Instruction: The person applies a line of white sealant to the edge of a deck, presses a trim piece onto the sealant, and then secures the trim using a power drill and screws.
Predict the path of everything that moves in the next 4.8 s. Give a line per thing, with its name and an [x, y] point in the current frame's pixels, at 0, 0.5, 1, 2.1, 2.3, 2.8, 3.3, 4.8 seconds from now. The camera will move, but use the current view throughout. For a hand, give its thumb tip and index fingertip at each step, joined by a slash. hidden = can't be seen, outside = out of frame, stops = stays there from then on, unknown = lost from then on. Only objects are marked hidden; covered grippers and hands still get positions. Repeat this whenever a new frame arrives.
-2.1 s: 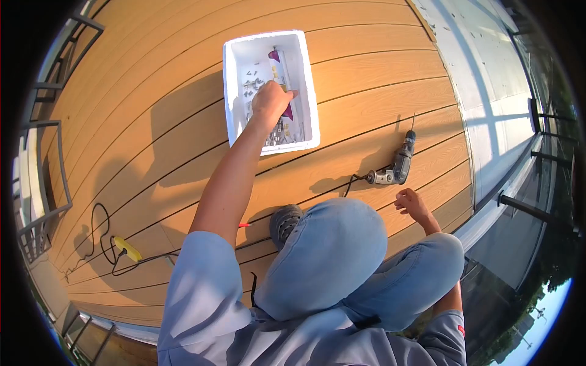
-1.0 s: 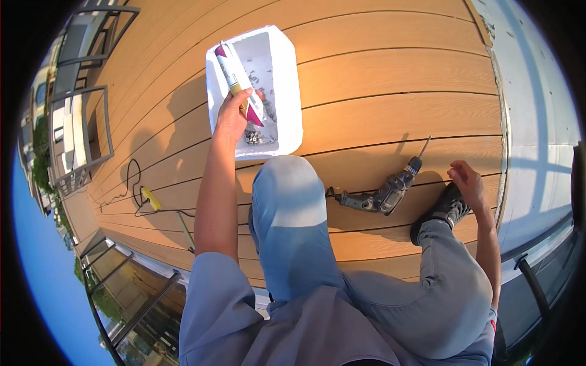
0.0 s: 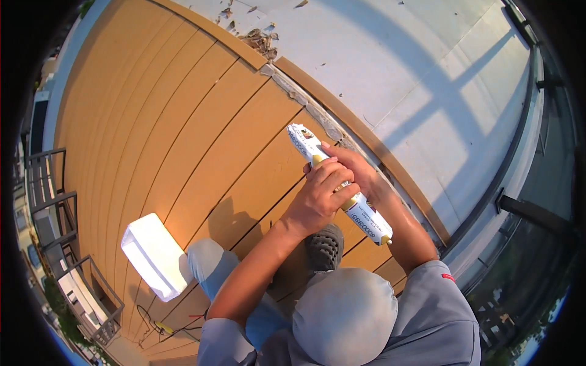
white sealant sausage tube: [339, 183] [347, 147] [329, 93] [307, 53] [309, 53] [311, 53] [323, 56] [349, 95]
left hand: [343, 195]/[354, 186] [299, 163]/[312, 149] [231, 124]/[230, 118] stops
right hand: [326, 142]/[311, 161] [336, 126]/[331, 121] [307, 90]/[306, 71] [287, 65]/[282, 65] [284, 69]/[283, 63] [289, 66]/[287, 65] [294, 67]/[292, 64] [319, 90]/[317, 88]

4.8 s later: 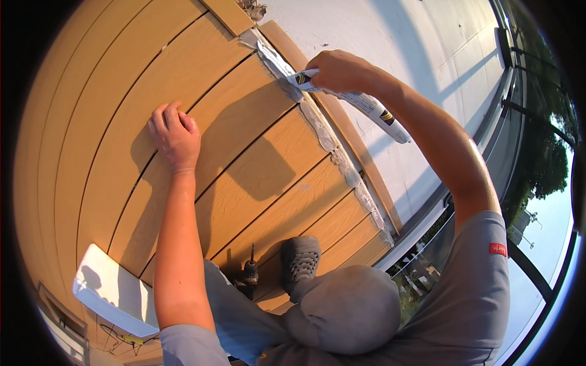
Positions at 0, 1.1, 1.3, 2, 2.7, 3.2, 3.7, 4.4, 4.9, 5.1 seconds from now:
white sealant sausage tube: [355, 99] [359, 142] [361, 145] [365, 146] [370, 162] [378, 173] [382, 186] [357, 175] [362, 187] [367, 193]
left hand: [180, 113]/[179, 102] [169, 116]/[168, 107] [167, 118]/[165, 107] [166, 115]/[164, 105] [168, 113]/[165, 103] [166, 112]/[164, 103] [163, 110]/[161, 102] [307, 177]/[328, 159] stops
right hand: [317, 80]/[308, 73] [342, 119]/[330, 118] [345, 124]/[335, 126] [337, 120]/[331, 116] [351, 141]/[339, 136] [360, 156]/[351, 152] [367, 168]/[359, 165] [370, 180]/[360, 174] [377, 193]/[364, 184] [381, 198]/[370, 191]

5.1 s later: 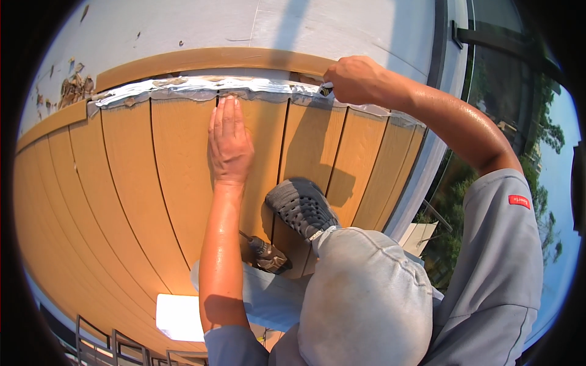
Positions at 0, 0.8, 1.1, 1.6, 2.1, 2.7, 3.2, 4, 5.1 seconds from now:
white sealant sausage tube: [328, 90] [365, 100] [380, 104] [398, 111] [410, 114] [420, 121] [450, 158] [437, 162] [414, 118]
left hand: [240, 128]/[236, 99] [229, 104]/[231, 93] [228, 114]/[230, 105] [211, 178]/[212, 173] [217, 203]/[218, 197] [208, 206]/[208, 200] [193, 213]/[191, 208] stops
right hand: [348, 83]/[333, 85] [384, 100]/[373, 97] [392, 104]/[390, 104] [409, 112]/[406, 112] [418, 114]/[414, 112] [428, 123]/[428, 124] [438, 130]/[435, 127] [427, 125]/[426, 125] [422, 126]/[421, 124]

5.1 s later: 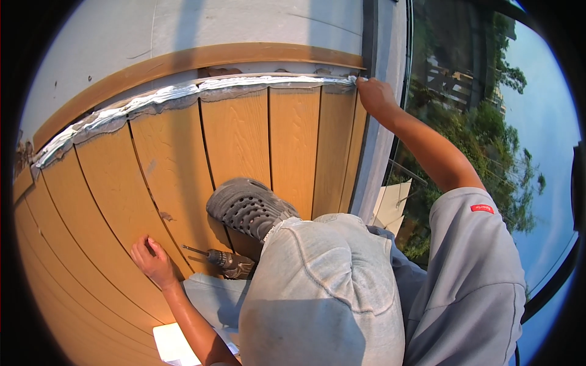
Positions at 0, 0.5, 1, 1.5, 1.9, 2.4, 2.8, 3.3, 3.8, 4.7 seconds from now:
white sealant sausage tube: [355, 81] [359, 82] [354, 86] [400, 108] [398, 109] [407, 107] [403, 113] [396, 107] [359, 87] [387, 110]
right hand: [366, 87]/[364, 86] [374, 85]/[363, 83] [371, 87]/[358, 85] [377, 87]/[370, 81] [375, 90]/[371, 84] [386, 86]/[381, 85] [377, 86]/[370, 85] [372, 90]/[362, 83] [371, 90]/[360, 88] [371, 86]/[371, 85]

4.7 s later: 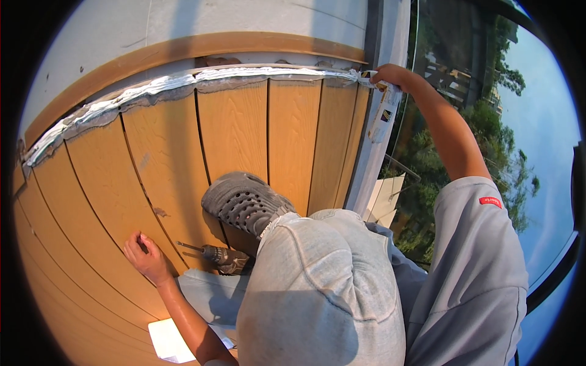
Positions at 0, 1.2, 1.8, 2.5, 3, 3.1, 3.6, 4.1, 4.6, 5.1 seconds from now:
white sealant sausage tube: [386, 106] [395, 110] [392, 111] [398, 110] [363, 100] [358, 97] [361, 97] [326, 70] [236, 50] hidden
left hand: [141, 235]/[136, 232] [141, 235]/[137, 232] [141, 235]/[137, 232] [141, 235]/[137, 232] [142, 236]/[139, 233] [142, 236]/[139, 233] [142, 236]/[139, 233] [141, 238]/[137, 236] [103, 228]/[89, 227] [112, 223]/[94, 216]
right hand: [371, 81]/[371, 80] [379, 90]/[380, 88] [374, 86]/[375, 87] [376, 87]/[367, 80] [332, 79]/[323, 71] [323, 77]/[314, 70] [335, 76]/[326, 72] [345, 75]/[339, 74] [240, 46]/[227, 40] unknown

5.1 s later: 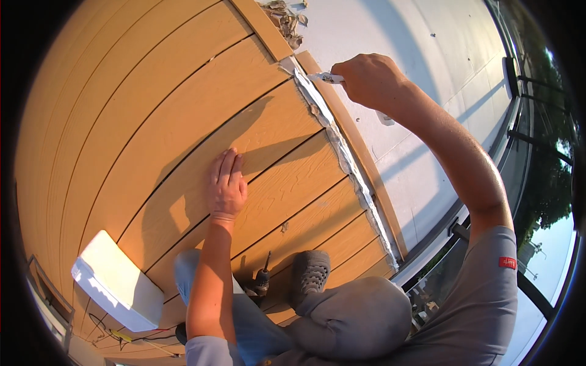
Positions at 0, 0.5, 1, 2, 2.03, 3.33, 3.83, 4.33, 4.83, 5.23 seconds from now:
white sealant sausage tube: [357, 91] [307, 66] [298, 68] [302, 68] [300, 68] [308, 66] [377, 112] [378, 161] [374, 174] [366, 190]
left hand: [232, 178]/[235, 157] [236, 180]/[237, 156] [233, 137]/[235, 122] [288, 42]/[287, 35] [289, 42]/[287, 36] [266, 72]/[285, 64] [267, 70]/[281, 62] [279, 58]/[286, 55] [268, 60]/[277, 65] [277, 65]/[276, 62]
right hand: [347, 78]/[341, 79] [322, 64]/[324, 68] [323, 77]/[323, 80] [322, 78]/[321, 82] [321, 78]/[321, 82] [327, 84]/[323, 83] [382, 107]/[375, 101] [381, 165]/[379, 153] [379, 179]/[375, 165] [373, 199]/[370, 183]

